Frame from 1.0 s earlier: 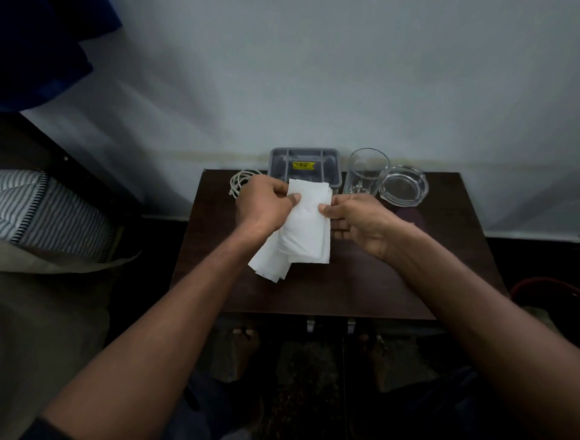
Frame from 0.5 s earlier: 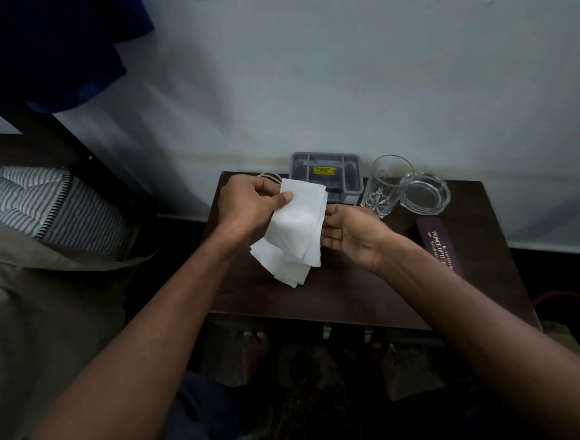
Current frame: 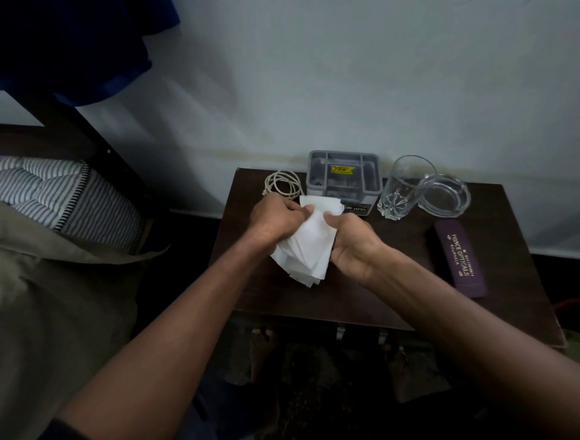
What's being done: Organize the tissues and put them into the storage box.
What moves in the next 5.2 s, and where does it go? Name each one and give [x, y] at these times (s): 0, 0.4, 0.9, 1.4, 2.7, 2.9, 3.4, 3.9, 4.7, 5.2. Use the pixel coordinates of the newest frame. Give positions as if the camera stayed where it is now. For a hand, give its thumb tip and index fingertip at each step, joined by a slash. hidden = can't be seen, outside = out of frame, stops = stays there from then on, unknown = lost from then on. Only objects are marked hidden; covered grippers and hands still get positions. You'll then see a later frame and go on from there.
stack of white tissues: [314, 234] [360, 241] [361, 245] [334, 237] [328, 237] [328, 230] [337, 163] [317, 124] [306, 141] [322, 144]
loose white tissues: [292, 267] [314, 252] [308, 246] [318, 242] hidden hidden hidden hidden hidden hidden
left hand: [313, 205]/[305, 214] [327, 237]/[313, 224] [322, 247]/[312, 216] [337, 233]/[322, 205] [330, 228]/[324, 212] [332, 221]/[325, 193] [332, 175]/[322, 167] [312, 140]/[302, 139] [318, 149]/[308, 152] [329, 155]/[320, 118]
right hand: [321, 222]/[312, 218] [375, 227]/[373, 217] [362, 232]/[368, 225] [362, 204]/[335, 217] [342, 224]/[329, 223] [346, 194]/[329, 202] [348, 159]/[348, 149] [336, 173]/[321, 154] [332, 158]/[311, 153] [342, 162]/[337, 143]

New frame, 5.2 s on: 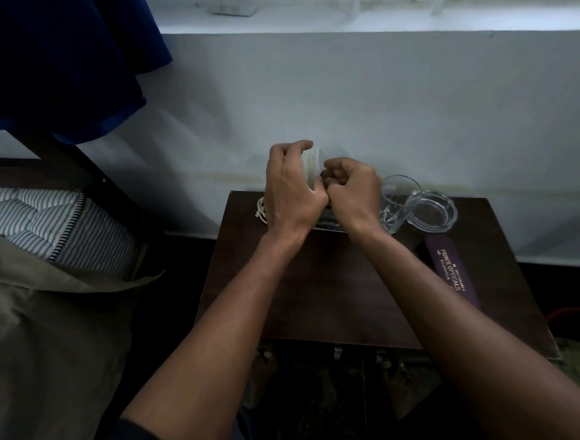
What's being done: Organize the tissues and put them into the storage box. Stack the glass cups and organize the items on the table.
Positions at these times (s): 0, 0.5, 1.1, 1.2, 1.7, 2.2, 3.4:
clear drinking glass: [398, 202] [398, 202] [436, 179] [463, 168] [470, 192] [461, 196] [464, 198]
purple glasses case: [450, 270] [450, 270] [450, 270] [450, 270] [450, 270] [450, 270] [388, 237]
left hand: [317, 179]/[307, 144] [371, 198]/[376, 163] [413, 207]/[403, 169] [426, 212]/[408, 168] [445, 227]/[412, 188] [450, 228]/[424, 205] [383, 220]/[390, 215]
right hand: [330, 184]/[325, 166] [396, 220]/[401, 170] [418, 191]/[445, 164] [442, 172]/[475, 153] [447, 198]/[479, 177] [443, 203]/[478, 178] [383, 278]/[395, 226]

